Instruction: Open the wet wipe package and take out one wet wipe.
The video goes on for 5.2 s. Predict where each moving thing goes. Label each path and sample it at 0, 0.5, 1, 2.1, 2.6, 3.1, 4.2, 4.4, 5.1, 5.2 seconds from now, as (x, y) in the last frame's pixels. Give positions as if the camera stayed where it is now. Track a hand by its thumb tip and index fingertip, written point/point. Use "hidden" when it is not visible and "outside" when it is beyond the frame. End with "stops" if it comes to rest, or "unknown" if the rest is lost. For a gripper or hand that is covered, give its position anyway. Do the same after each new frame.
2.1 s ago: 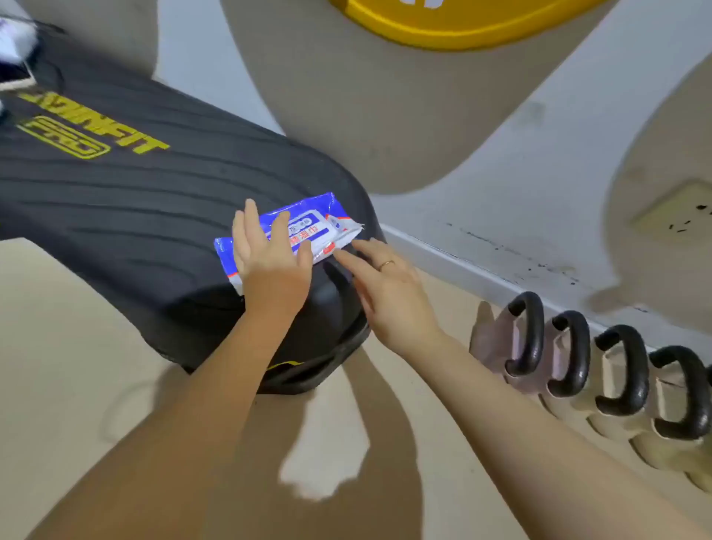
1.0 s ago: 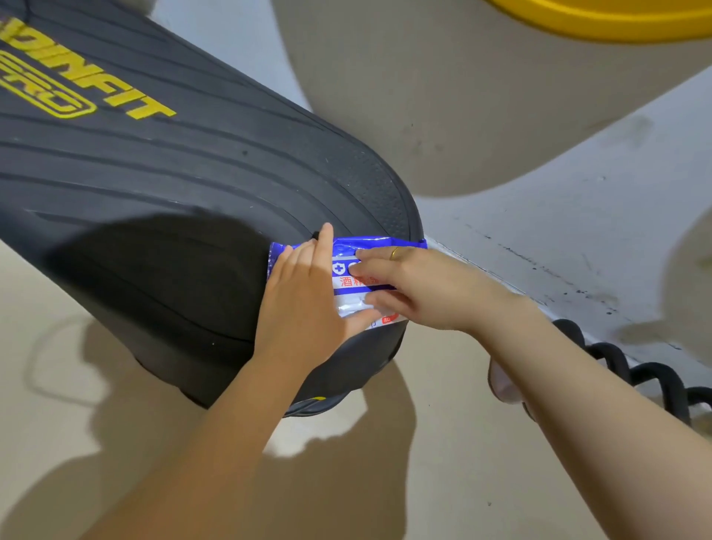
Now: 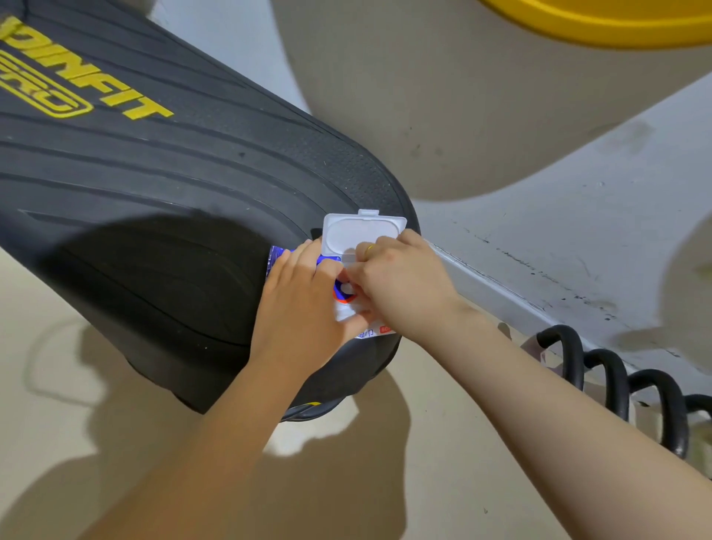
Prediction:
left hand: (370, 306)/(340, 294) (375, 305)/(343, 283) (371, 304)/(339, 285) (373, 314)/(350, 289) (375, 318)/(340, 262) (376, 312)/(351, 280) (353, 299)/(348, 283) (355, 296)/(347, 297) (357, 290)/(346, 291) (360, 289)/(349, 281)
right hand: (365, 306)/(365, 302) (379, 291)/(382, 299) (359, 269)/(356, 274) (386, 285)/(382, 293) (365, 275)/(375, 296) (352, 278)/(374, 282) (372, 316)/(366, 301) (356, 272)/(359, 277) (363, 282)/(358, 267) (358, 286)/(357, 277)

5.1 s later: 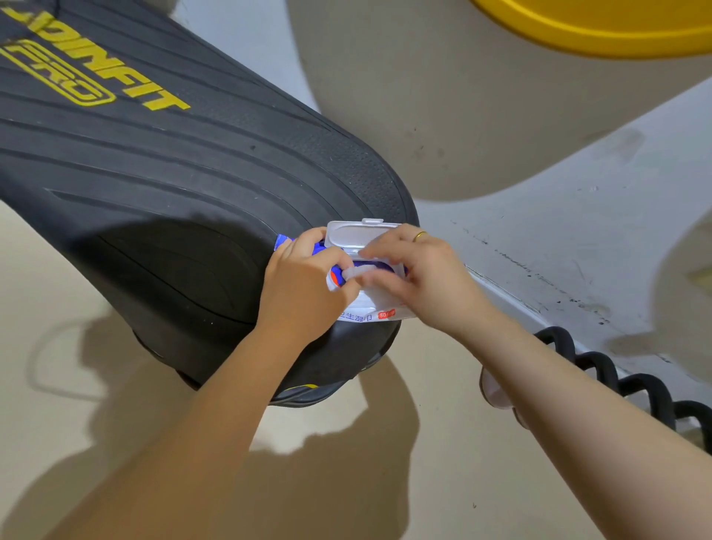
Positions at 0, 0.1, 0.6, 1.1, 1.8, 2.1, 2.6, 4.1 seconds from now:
white wet wipe: (358, 272) (351, 271) (368, 262) (370, 261) (378, 273) (376, 277) (381, 266) (392, 287)
left hand: (356, 278)/(346, 279) (359, 276)/(349, 269) (348, 262)/(342, 270) (365, 266)/(361, 256) (360, 255)/(359, 257) (360, 267)/(363, 274) (355, 265)/(356, 272) (349, 285)/(346, 270)
right hand: (362, 269)/(358, 255) (357, 273)/(357, 265) (389, 242)/(387, 254) (389, 238)/(389, 252) (387, 248)/(388, 268) (388, 275)/(382, 257) (388, 270)/(393, 267) (402, 276)/(368, 252)

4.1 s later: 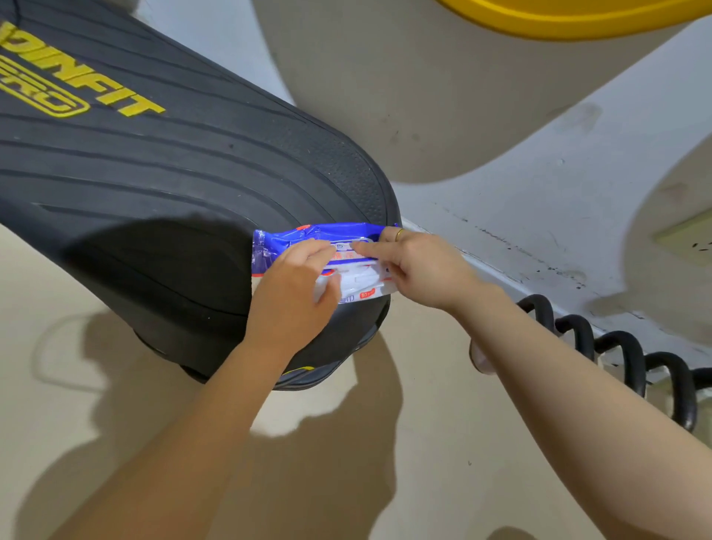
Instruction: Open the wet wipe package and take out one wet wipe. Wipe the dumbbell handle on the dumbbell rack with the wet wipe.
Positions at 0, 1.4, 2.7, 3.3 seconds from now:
blue and white wet wipe package: (332, 265) hidden hidden (387, 252)
white wet wipe: (375, 271) (576, 331) (530, 313) hidden
left hand: (334, 273)/(331, 259) (563, 330)/(554, 328) (547, 347)/(535, 356) (551, 346)/(546, 337)
right hand: (383, 260)/(350, 240) (586, 323)/(577, 321) (537, 309)/(531, 316) (545, 321)/(539, 326)

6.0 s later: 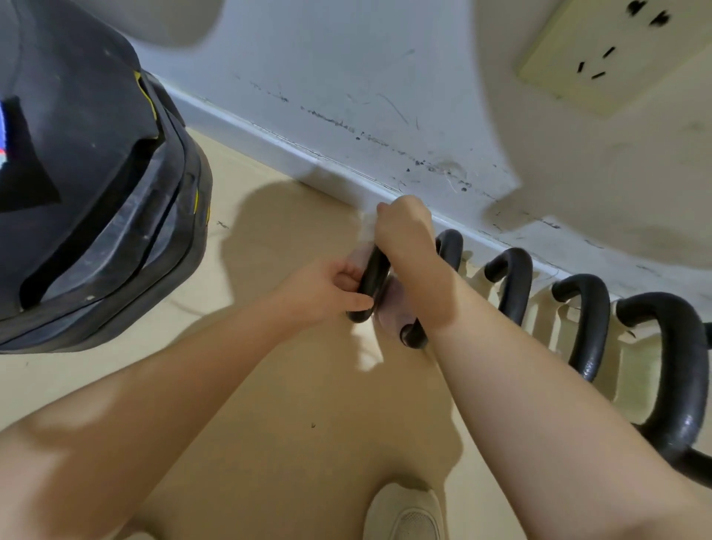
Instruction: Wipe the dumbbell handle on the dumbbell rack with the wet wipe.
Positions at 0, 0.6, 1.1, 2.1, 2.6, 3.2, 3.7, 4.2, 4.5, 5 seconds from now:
white wet wipe: (369, 226) (344, 325) (365, 238) (365, 285) (330, 301) (327, 310) (340, 327) (367, 305) (393, 279) (383, 284)
left hand: (378, 306)/(376, 287) (316, 248)/(326, 244) (339, 238)/(363, 256) (315, 224)/(346, 277) (286, 226)/(327, 266) (315, 263)/(331, 288) (340, 307)/(333, 308) (339, 300)/(347, 279) (357, 288)/(359, 274) (354, 283)/(369, 278)
right hand: (380, 213)/(377, 214) (355, 321)/(364, 313) (371, 232)/(367, 235) (347, 306)/(368, 283) (345, 299)/(346, 262) (351, 302)/(355, 254) (342, 326)/(352, 286) (400, 305)/(398, 333) (383, 269)/(389, 279) (381, 277)/(357, 286)

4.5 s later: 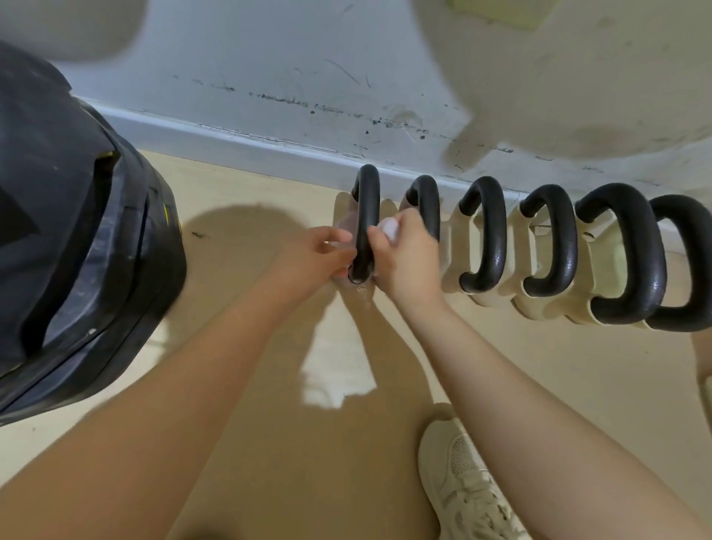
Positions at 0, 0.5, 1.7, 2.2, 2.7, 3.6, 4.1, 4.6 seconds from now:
white wet wipe: (388, 229) (378, 239) (346, 247) (349, 286) (357, 295) (426, 201) (421, 179) (425, 198)
left hand: (356, 248)/(353, 237) (352, 245)/(364, 237) (297, 248)/(304, 233) (318, 254)/(324, 244) (355, 281)/(355, 259) (429, 239)/(421, 243) (429, 241)/(423, 237) (431, 243)/(434, 244)
right hand: (376, 223)/(384, 231) (375, 232)/(355, 248) (360, 303)/(347, 274) (359, 260)/(360, 253) (362, 283)/(367, 282) (436, 193)/(422, 199) (420, 182)/(417, 176) (423, 195)/(415, 181)

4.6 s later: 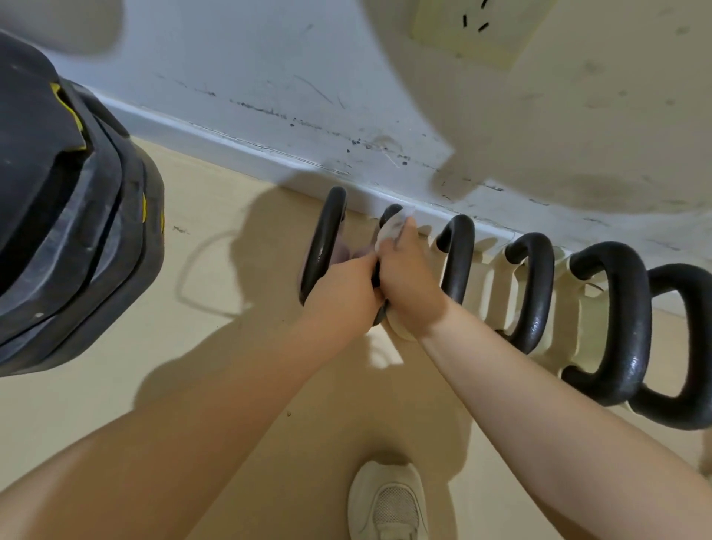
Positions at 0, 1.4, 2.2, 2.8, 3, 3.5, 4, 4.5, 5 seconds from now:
white wet wipe: (393, 228) hidden (391, 242) (381, 285) (372, 309) (355, 286) (370, 284) (385, 282) (382, 276)
left hand: (384, 279)/(386, 281) (380, 285)/(371, 293) (373, 294)/(382, 292) (358, 281)/(349, 316) (358, 280)/(386, 292) (337, 253)/(358, 254) (328, 243)/(363, 259) (351, 255)/(385, 289) (343, 259)/(386, 298)
right hand: (388, 226)/(386, 208) (355, 242)/(385, 271) (376, 245)/(365, 257) (361, 281)/(366, 284) (360, 310)/(358, 295) (358, 294)/(367, 267) (342, 315)/(365, 284) (388, 272)/(369, 272) (376, 276)/(366, 275)

